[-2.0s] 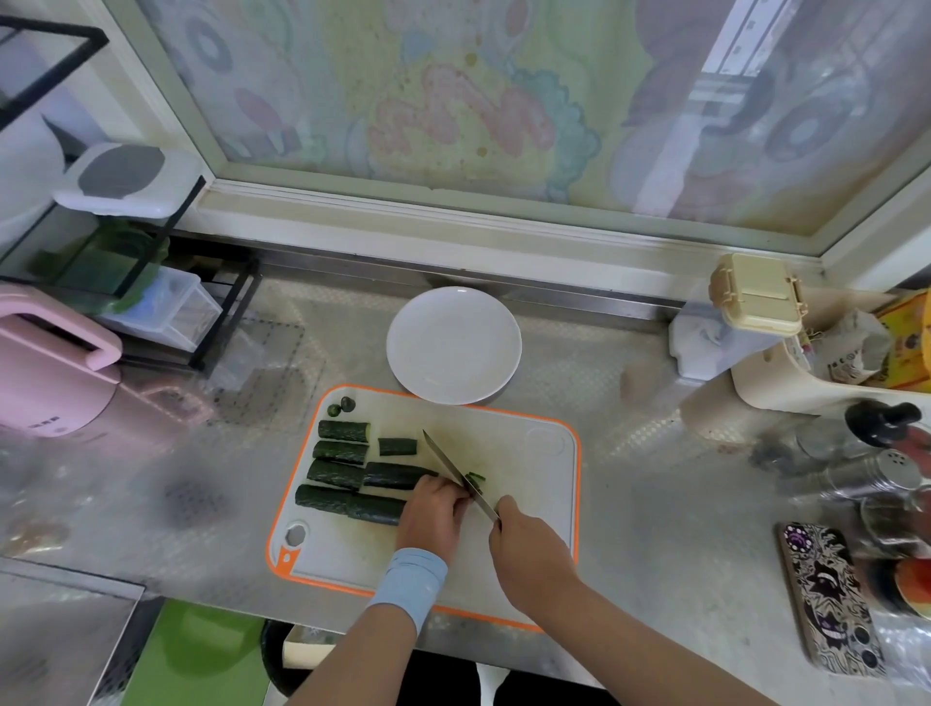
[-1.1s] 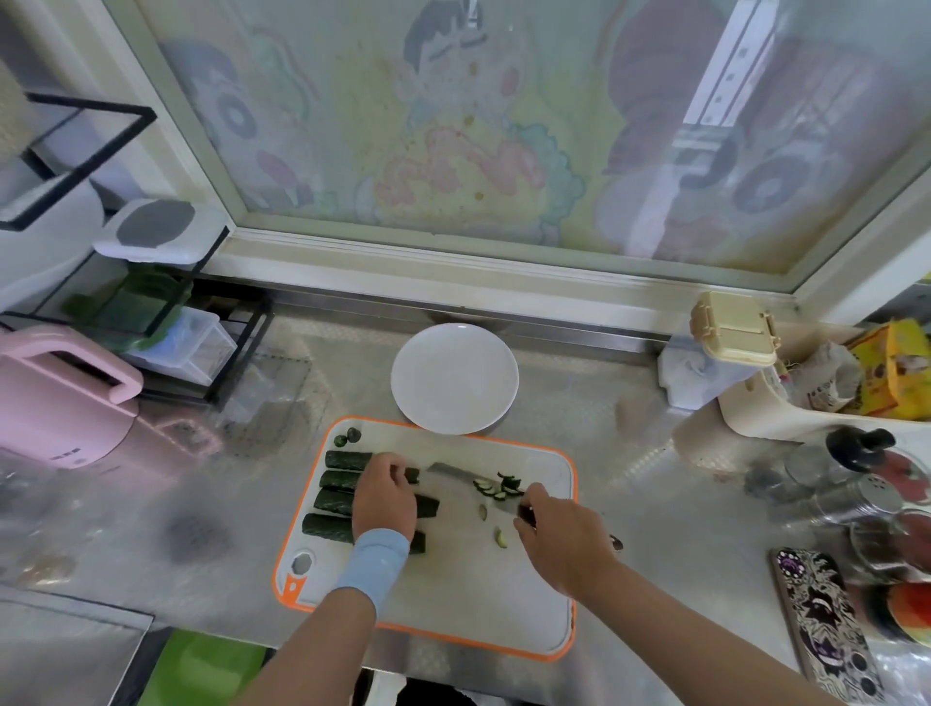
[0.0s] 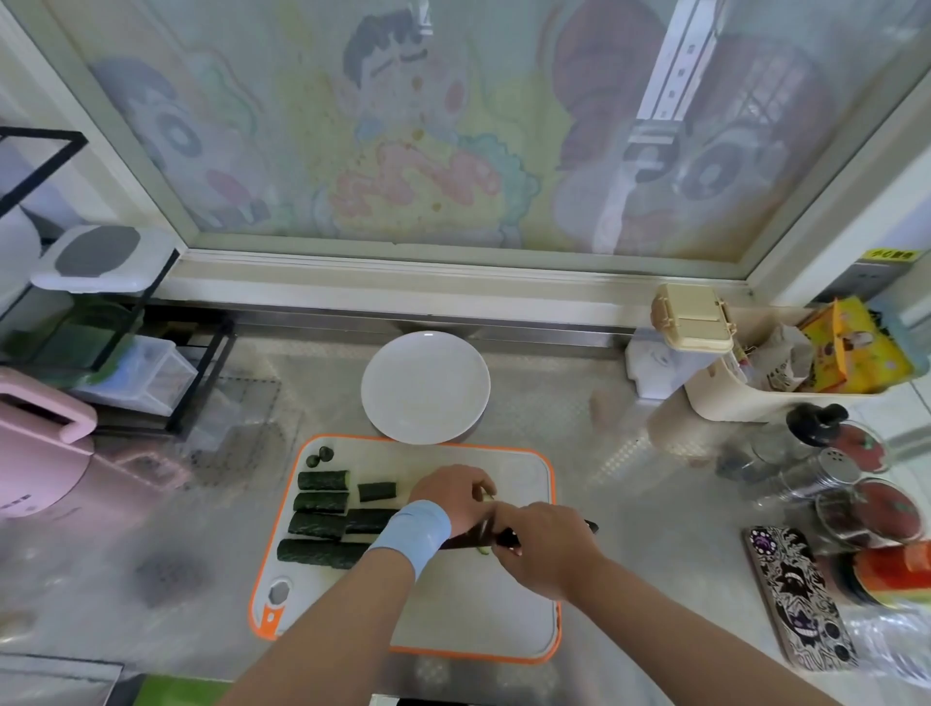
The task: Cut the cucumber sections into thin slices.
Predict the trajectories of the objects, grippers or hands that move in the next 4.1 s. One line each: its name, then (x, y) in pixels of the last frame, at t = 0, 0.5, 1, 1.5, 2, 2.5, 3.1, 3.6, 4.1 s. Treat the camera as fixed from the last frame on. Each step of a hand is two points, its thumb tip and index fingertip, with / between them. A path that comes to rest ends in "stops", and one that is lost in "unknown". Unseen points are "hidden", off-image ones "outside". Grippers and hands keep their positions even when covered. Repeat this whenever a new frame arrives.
kitchen cleaver: (477, 536) (480, 536) (474, 531) (478, 529) (474, 522) (498, 500) (500, 492) (463, 491) (451, 488)
bunch of thin cucumber slices: (484, 496) (491, 498) (476, 498) (475, 496) (480, 498) (465, 501) (482, 491) (496, 483) (496, 483)
left hand: (494, 501)/(495, 493) (495, 505)/(504, 494) (463, 513)/(460, 501) (430, 513)/(472, 505) (382, 504)/(401, 499) (411, 519)/(419, 500) (411, 527)/(423, 503) (381, 521)/(390, 500) (421, 505)/(412, 495)
right hand: (495, 538)/(494, 526) (499, 536)/(496, 527) (506, 532)/(509, 525) (509, 535)/(511, 526) (515, 552)/(530, 563) (532, 538)/(543, 557) (527, 529)/(539, 545) (494, 525)/(493, 534) (481, 522)/(479, 532)

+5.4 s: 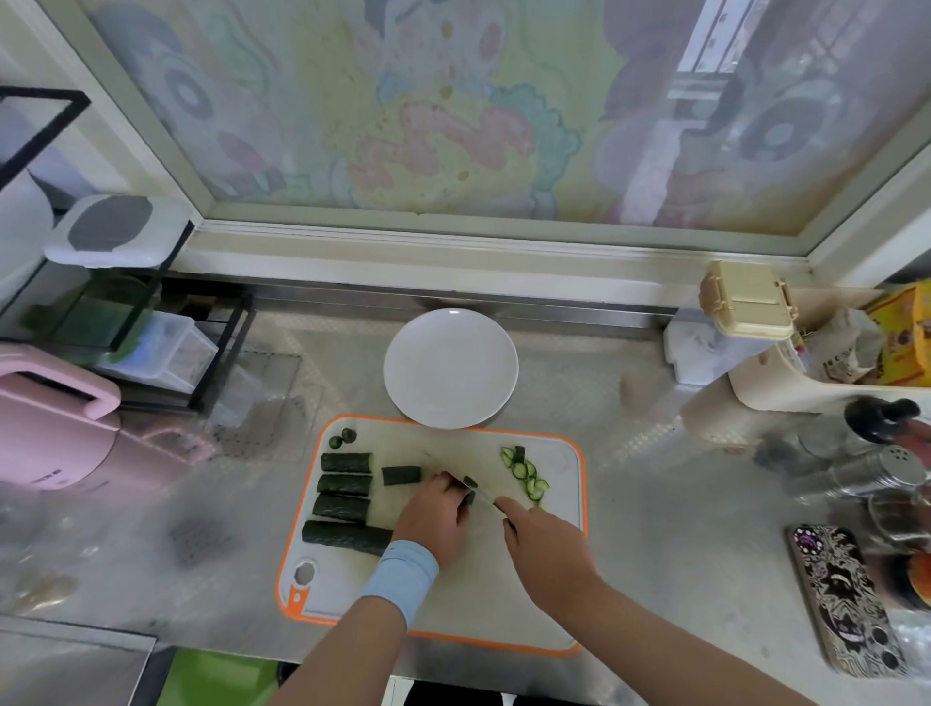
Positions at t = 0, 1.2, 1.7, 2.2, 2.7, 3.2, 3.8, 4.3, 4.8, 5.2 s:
kitchen cleaver: (474, 489) (470, 486) (477, 489) (472, 489) (465, 482) (470, 489) (458, 476) (467, 488) (452, 479) (467, 492)
dark green cucumber section: (464, 496) (455, 477) (449, 479) (445, 483) (449, 485) (447, 491) (454, 496) (459, 509) (447, 514) (447, 517)

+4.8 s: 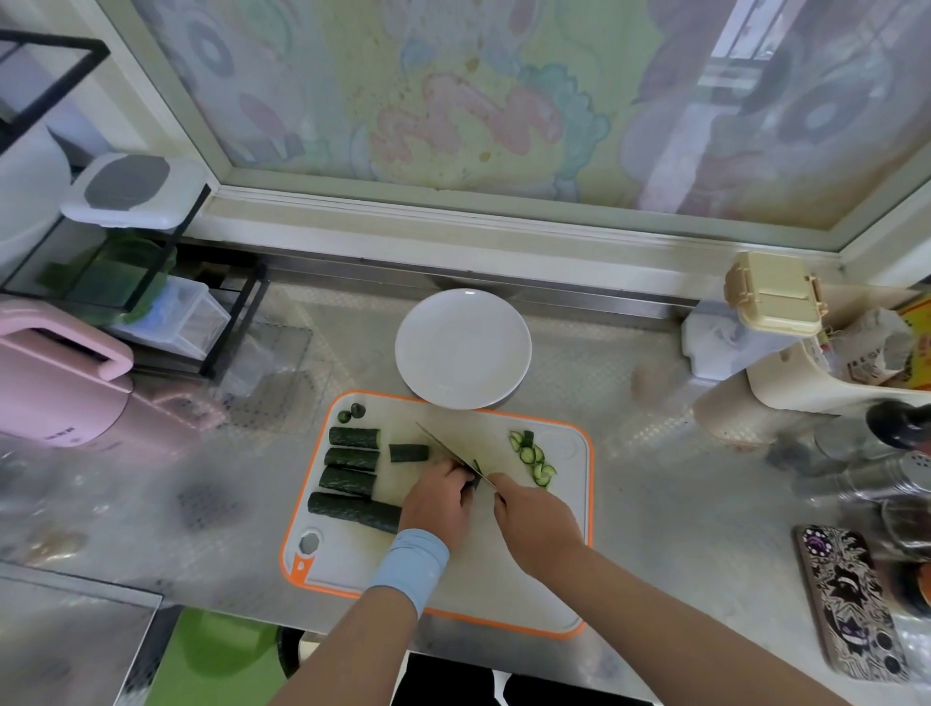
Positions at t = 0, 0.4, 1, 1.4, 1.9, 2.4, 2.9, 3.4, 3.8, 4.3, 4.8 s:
kitchen cleaver: (460, 459) (474, 473) (460, 459) (474, 474) (462, 462) (472, 470) (474, 472) (477, 480) (480, 489) stops
right hand: (502, 489)/(488, 474) (521, 503)/(505, 486) (502, 489)/(488, 477) (519, 505)/(506, 492) (506, 494)/(496, 488) (515, 500)/(504, 497) (520, 499)/(507, 495) (523, 512)/(509, 494) (525, 527)/(512, 509) stops

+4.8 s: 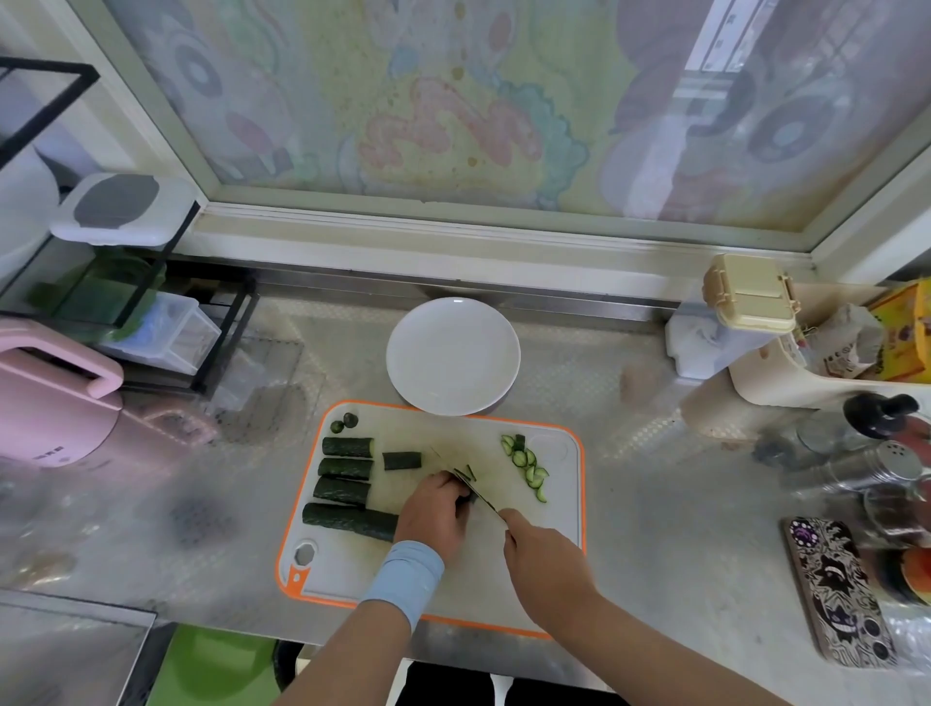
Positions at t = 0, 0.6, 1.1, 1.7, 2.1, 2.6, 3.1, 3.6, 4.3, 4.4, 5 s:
right hand: (516, 527)/(503, 514) (509, 523)/(497, 508) (519, 533)/(506, 521) (516, 533)/(505, 519) (515, 528)/(504, 522) (507, 527)/(497, 515) (517, 540)/(504, 526) (501, 525)/(495, 521) (509, 531)/(504, 528) (506, 528)/(501, 527) (519, 546)/(509, 533)

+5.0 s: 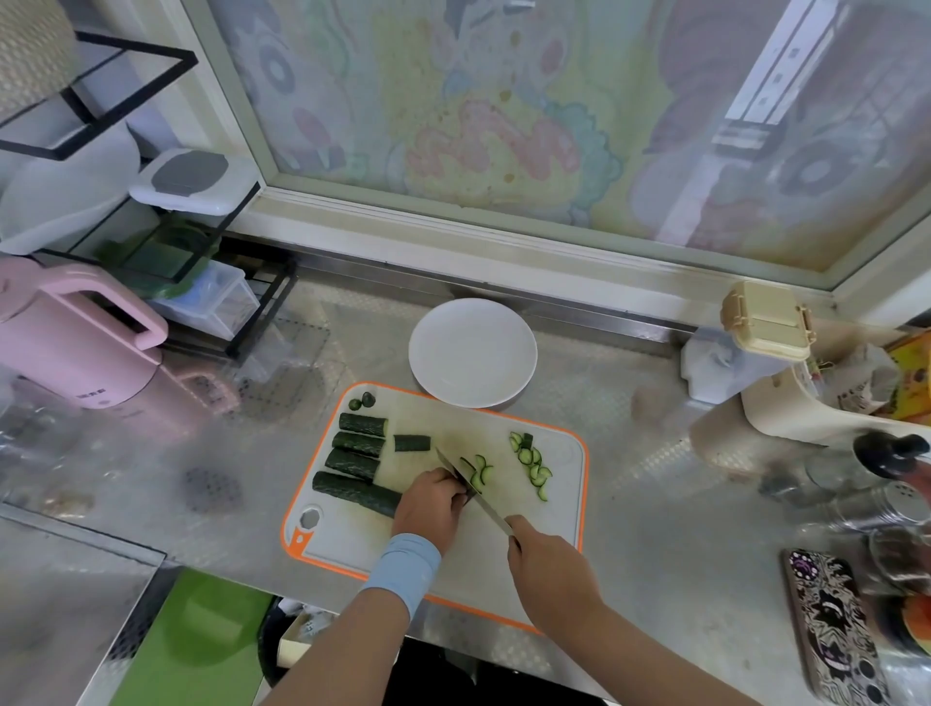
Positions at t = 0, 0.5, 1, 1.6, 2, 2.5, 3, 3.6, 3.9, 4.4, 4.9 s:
kitchen cleaver: (476, 493) (466, 485) (473, 492) (467, 493) (466, 493) (462, 487) (459, 488) (462, 494) (458, 489) (460, 493) (460, 497)
right hand: (516, 532)/(508, 521) (499, 517)/(500, 524) (512, 531)/(507, 530) (506, 528)/(506, 533) (503, 527)/(503, 529) (498, 526)/(498, 529) (495, 525)/(498, 532) (502, 533)/(503, 540) stops

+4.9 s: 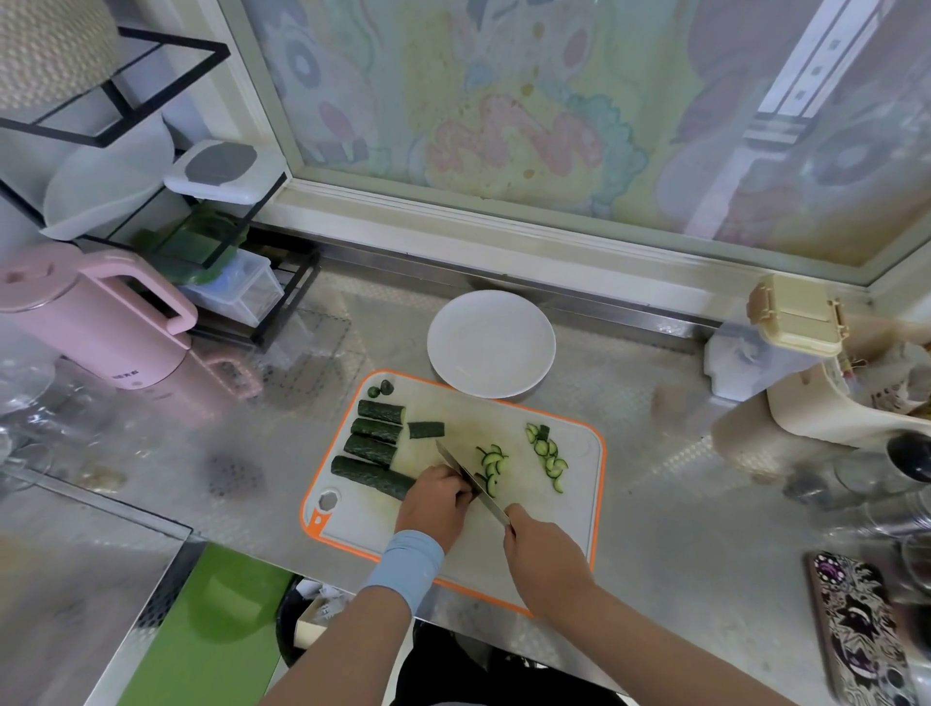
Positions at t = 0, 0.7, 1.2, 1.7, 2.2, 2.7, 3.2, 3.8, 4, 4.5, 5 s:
left hand: (466, 485)/(470, 486) (462, 490)/(465, 492) (462, 495)/(465, 496) (461, 490)/(465, 490) (457, 500)/(463, 497) (458, 493)/(462, 491) (456, 504)/(461, 499) (459, 495)/(464, 490) (456, 508)/(460, 505) (457, 499)/(459, 498) (460, 495)/(463, 495)
right hand: (511, 520)/(515, 530) (516, 529)/(517, 535) (499, 511)/(502, 521) (512, 532)/(518, 545) (495, 515)/(499, 526) (510, 534)/(514, 546) (493, 513)/(497, 526) (498, 530)/(504, 541) (492, 520)/(495, 528) (499, 534)/(503, 545) (496, 535)/(499, 543)

